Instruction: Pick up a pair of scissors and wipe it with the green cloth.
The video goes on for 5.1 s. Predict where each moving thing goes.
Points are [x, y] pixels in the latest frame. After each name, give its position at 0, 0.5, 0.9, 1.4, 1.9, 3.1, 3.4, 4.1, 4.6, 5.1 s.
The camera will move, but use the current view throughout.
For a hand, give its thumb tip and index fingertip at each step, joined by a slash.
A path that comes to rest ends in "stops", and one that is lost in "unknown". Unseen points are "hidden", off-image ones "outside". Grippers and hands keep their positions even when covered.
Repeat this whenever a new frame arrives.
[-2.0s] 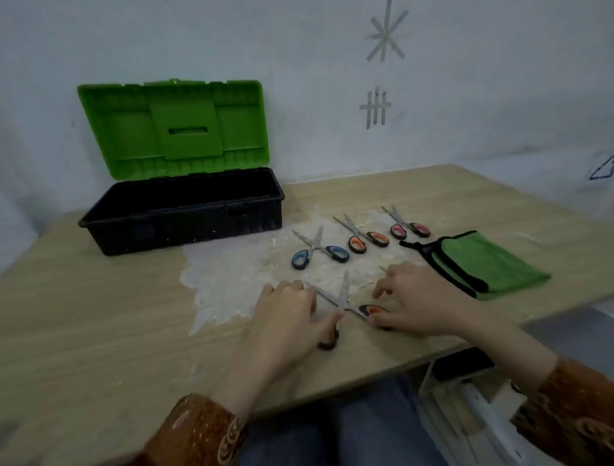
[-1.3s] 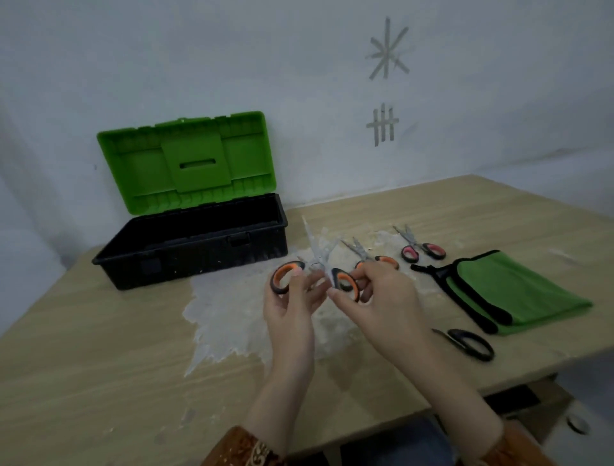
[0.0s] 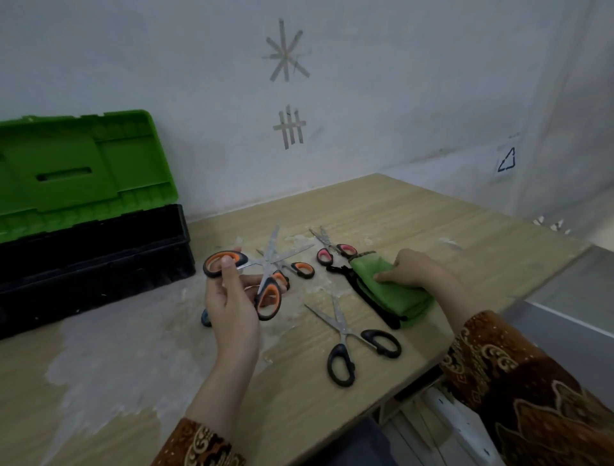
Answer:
orange and black scissors: [267, 264] [198, 243] [73, 256] [91, 244] [72, 274] [87, 280] [90, 279] [93, 281] [96, 281] [82, 283]
green cloth with black trim: [388, 288] [320, 224] [177, 263] [136, 280] [164, 266] [136, 285] [141, 271] [156, 273] [153, 275] [119, 290]
left hand: [226, 256]/[246, 256] [144, 241]/[173, 237] outside/[40, 250] [36, 249]/[63, 238] [14, 283]/[39, 267] [43, 279]/[71, 277] [40, 279]/[72, 278] [42, 279]/[74, 278] [48, 280]/[77, 277] [37, 283]/[67, 280]
right hand: [371, 274]/[397, 273] [337, 196]/[306, 204] [183, 243]/[171, 245] [124, 280]/[135, 259] [164, 246]/[170, 230] [130, 286]/[125, 255] [135, 277]/[130, 246] [153, 272]/[146, 248] [148, 277]/[140, 251] [121, 297]/[103, 275]

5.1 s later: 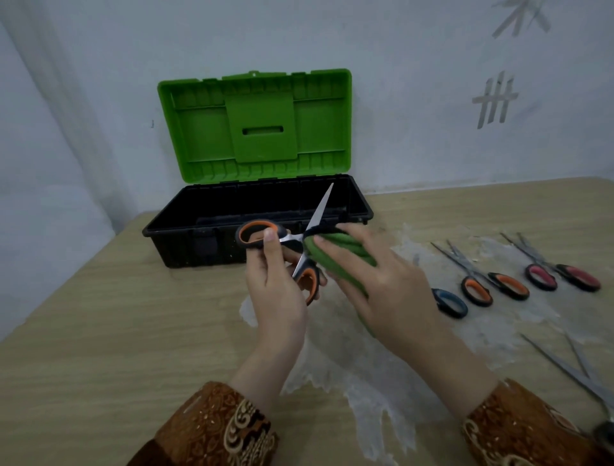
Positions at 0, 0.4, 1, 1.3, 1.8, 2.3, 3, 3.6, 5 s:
green cloth with black trim: [345, 258] [347, 255] [374, 243] [364, 246] [365, 249] [362, 248] [383, 240] [341, 247] [345, 251]
left hand: [268, 228]/[290, 232] [266, 226]/[287, 233] [263, 222]/[288, 234] [258, 223]/[283, 231] [267, 226]/[287, 230] [268, 226]/[289, 231] [266, 225]/[288, 230] [277, 227]/[305, 235] [269, 216]/[291, 235]
right hand: [334, 263]/[318, 235] [338, 260]/[319, 237] [370, 249]/[354, 215] [356, 252]/[344, 220] [354, 254]/[344, 223] [353, 253]/[342, 221] [374, 240]/[368, 207] [343, 257]/[324, 229] [348, 261]/[319, 247]

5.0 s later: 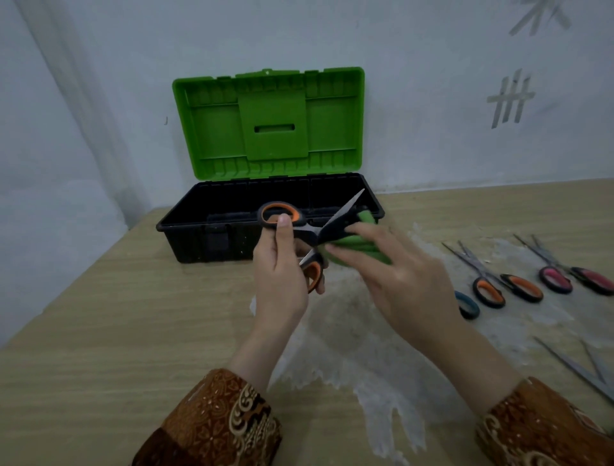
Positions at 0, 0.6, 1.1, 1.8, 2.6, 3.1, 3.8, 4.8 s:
orange and black scissors: [313, 233] [317, 237] [312, 238] [316, 239] [310, 235] [311, 238] [306, 224] [332, 240]
green cloth with black trim: [357, 248] [341, 257] [364, 237] [353, 248] [346, 250] [348, 253] [403, 236] [371, 241]
left hand: [282, 212]/[304, 232] [302, 222]/[315, 239] [294, 222]/[312, 240] [293, 217]/[316, 234] [280, 219]/[303, 235] [294, 222]/[310, 236] [262, 215]/[287, 229] [299, 221]/[321, 237]
right hand: [359, 259]/[331, 244] [335, 270]/[318, 258] [364, 249]/[340, 227] [347, 256]/[327, 229] [352, 264]/[323, 246] [348, 263]/[322, 246] [397, 241]/[384, 211] [367, 249]/[348, 223]

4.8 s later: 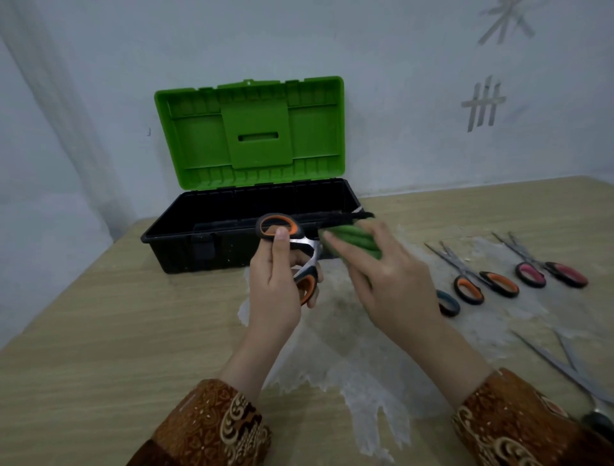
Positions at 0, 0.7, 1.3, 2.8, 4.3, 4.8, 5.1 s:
orange and black scissors: [315, 246] [308, 249] [303, 240] [302, 241] [304, 246] [326, 261] [322, 256]
green cloth with black trim: [353, 245] [342, 250] [363, 243] [353, 245] [341, 255] [389, 239] [365, 239]
left hand: [282, 228]/[304, 243] [279, 229]/[300, 244] [265, 226]/[288, 241] [262, 227]/[287, 238] [282, 227]/[301, 246] [316, 245]/[330, 256] [307, 242]/[320, 249]
right hand: [350, 253]/[331, 229] [340, 261]/[315, 241] [362, 248]/[340, 224] [352, 260]/[331, 230] [334, 262]/[314, 237] [387, 246]/[372, 215] [358, 244]/[337, 218]

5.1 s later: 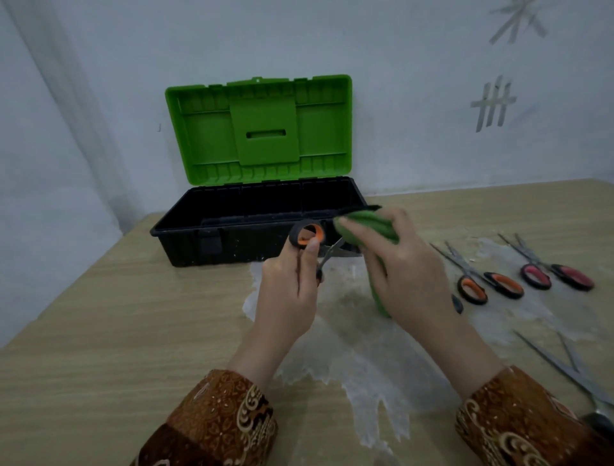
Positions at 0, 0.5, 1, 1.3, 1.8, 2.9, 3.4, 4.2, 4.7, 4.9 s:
orange and black scissors: [327, 252] [313, 244] [310, 240] [326, 247] [311, 243] [306, 239] [305, 236] [308, 233] [314, 238] [318, 237]
green cloth with black trim: [369, 236] [389, 229] [385, 228] [387, 230] [356, 242] [345, 241] [347, 237] [387, 233] [353, 237] [382, 229]
left hand: [312, 238]/[325, 246] [275, 228]/[298, 241] [271, 223]/[294, 238] [290, 225]/[310, 244] [276, 223]/[299, 239] [268, 223]/[294, 237] [263, 222]/[289, 234] [266, 225]/[291, 236] [278, 222]/[301, 237] [280, 218]/[301, 236]
right hand: [362, 242]/[342, 216] [383, 233]/[366, 203] [380, 236]/[366, 205] [383, 237]/[370, 205] [354, 250]/[328, 239] [347, 258]/[321, 236] [347, 255]/[325, 233] [383, 243]/[363, 212] [355, 252]/[331, 224] [383, 244]/[361, 209]

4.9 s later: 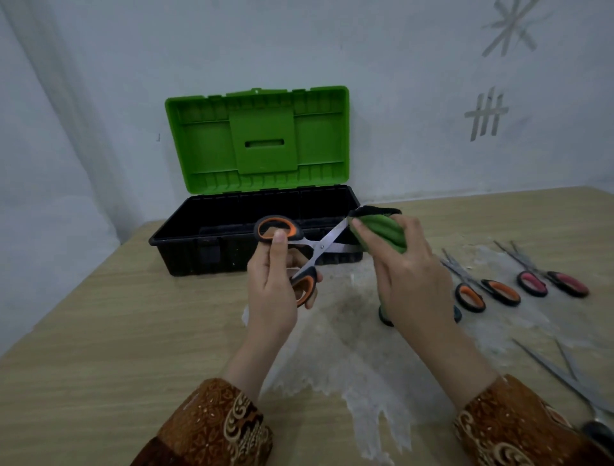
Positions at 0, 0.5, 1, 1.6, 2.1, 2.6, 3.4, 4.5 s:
orange and black scissors: [318, 247] [316, 248] [322, 253] [327, 257] [298, 240] [305, 246] [323, 230] [286, 245]
green cloth with black trim: [380, 238] [359, 245] [370, 238] [386, 236] [346, 249] [398, 267] [376, 294] [381, 260]
left hand: [279, 228]/[300, 246] [279, 231]/[298, 250] [292, 232]/[310, 249] [302, 237]/[315, 259] [258, 226]/[286, 239] [321, 249]/[295, 258] [309, 241]/[308, 247] [245, 230]/[264, 231]
right hand: [381, 253]/[359, 219] [361, 256]/[336, 229] [371, 252]/[345, 222] [386, 252]/[361, 220] [354, 269]/[324, 238] [376, 233]/[371, 235] [347, 261]/[353, 277] [359, 245]/[358, 230]

